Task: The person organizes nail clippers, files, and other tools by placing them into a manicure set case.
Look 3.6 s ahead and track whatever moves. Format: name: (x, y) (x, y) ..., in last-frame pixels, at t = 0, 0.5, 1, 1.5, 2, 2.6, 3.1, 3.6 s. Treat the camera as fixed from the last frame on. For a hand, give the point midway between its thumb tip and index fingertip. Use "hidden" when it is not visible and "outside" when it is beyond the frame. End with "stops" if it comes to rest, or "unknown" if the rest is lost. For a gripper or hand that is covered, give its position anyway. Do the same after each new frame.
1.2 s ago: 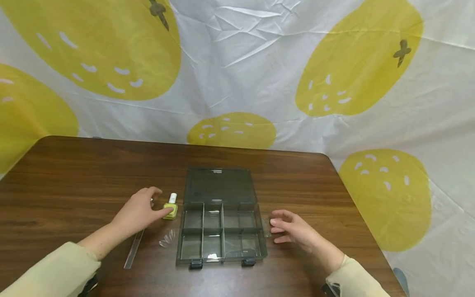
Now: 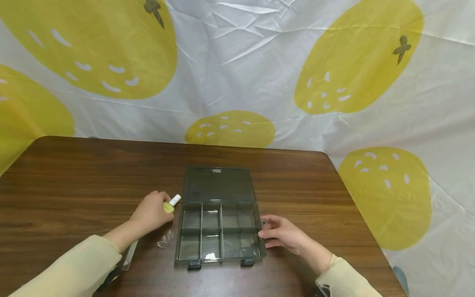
yellow nail polish bottle: (171, 205) (174, 201) (189, 199) (210, 202) (229, 210) (236, 217) (234, 222) (235, 222)
left hand: (176, 207) (181, 202) (196, 198) (215, 200) (232, 208) (240, 215) (239, 218) (223, 200)

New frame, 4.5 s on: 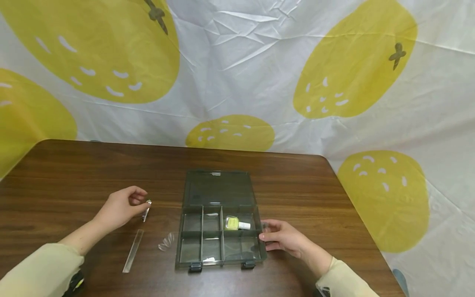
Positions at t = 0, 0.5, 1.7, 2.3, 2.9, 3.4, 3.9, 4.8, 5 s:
silver nail clippers: (147, 210) (146, 210) (148, 205) (156, 203) (172, 204) (185, 205) (200, 206) (211, 216) (216, 223)
left hand: (157, 198) (154, 207) (156, 201) (165, 198) (180, 199) (192, 199) (206, 201) (215, 207) (213, 206)

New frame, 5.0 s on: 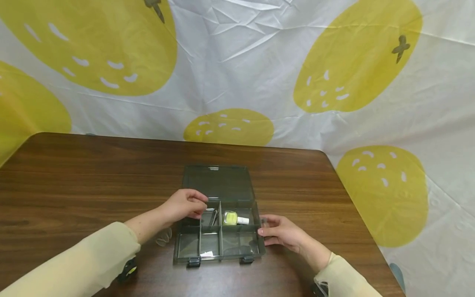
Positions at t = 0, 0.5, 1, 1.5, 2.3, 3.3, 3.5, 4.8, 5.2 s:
glass nail file: (130, 248) (130, 248) (130, 248) (130, 246) (140, 237) (142, 225) (147, 223) (191, 221) (208, 222)
left hand: (212, 201) (193, 197) (158, 207) (145, 231) (145, 235) (152, 220) (156, 218) (197, 218) (214, 218)

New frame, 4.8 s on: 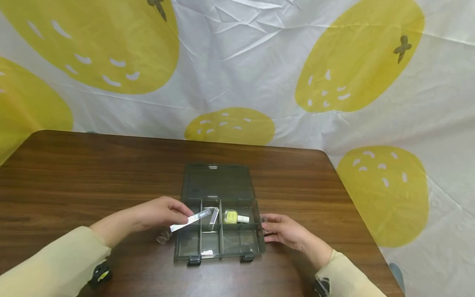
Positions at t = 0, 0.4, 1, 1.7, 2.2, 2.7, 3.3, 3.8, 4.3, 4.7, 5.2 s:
glass nail file: (191, 219) (208, 221) (227, 221) (242, 230) (240, 246) stops
left hand: (197, 216) (214, 217) (230, 218) (243, 225) (236, 212) (202, 211) (179, 220) (178, 227) (175, 225) (176, 223) (176, 219)

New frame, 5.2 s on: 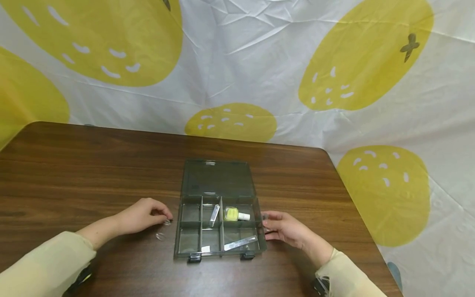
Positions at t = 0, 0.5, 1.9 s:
clear false nail tip: (168, 222) (168, 221) (189, 211)
left hand: (177, 216) (177, 214) (198, 205)

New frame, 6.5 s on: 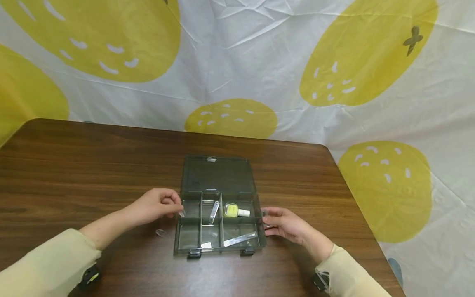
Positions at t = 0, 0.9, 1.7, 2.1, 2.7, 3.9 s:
clear false nail tip: (181, 213) (207, 222) (208, 240) stops
left hand: (187, 206) (212, 214) (196, 216) (176, 220) (170, 230) unknown

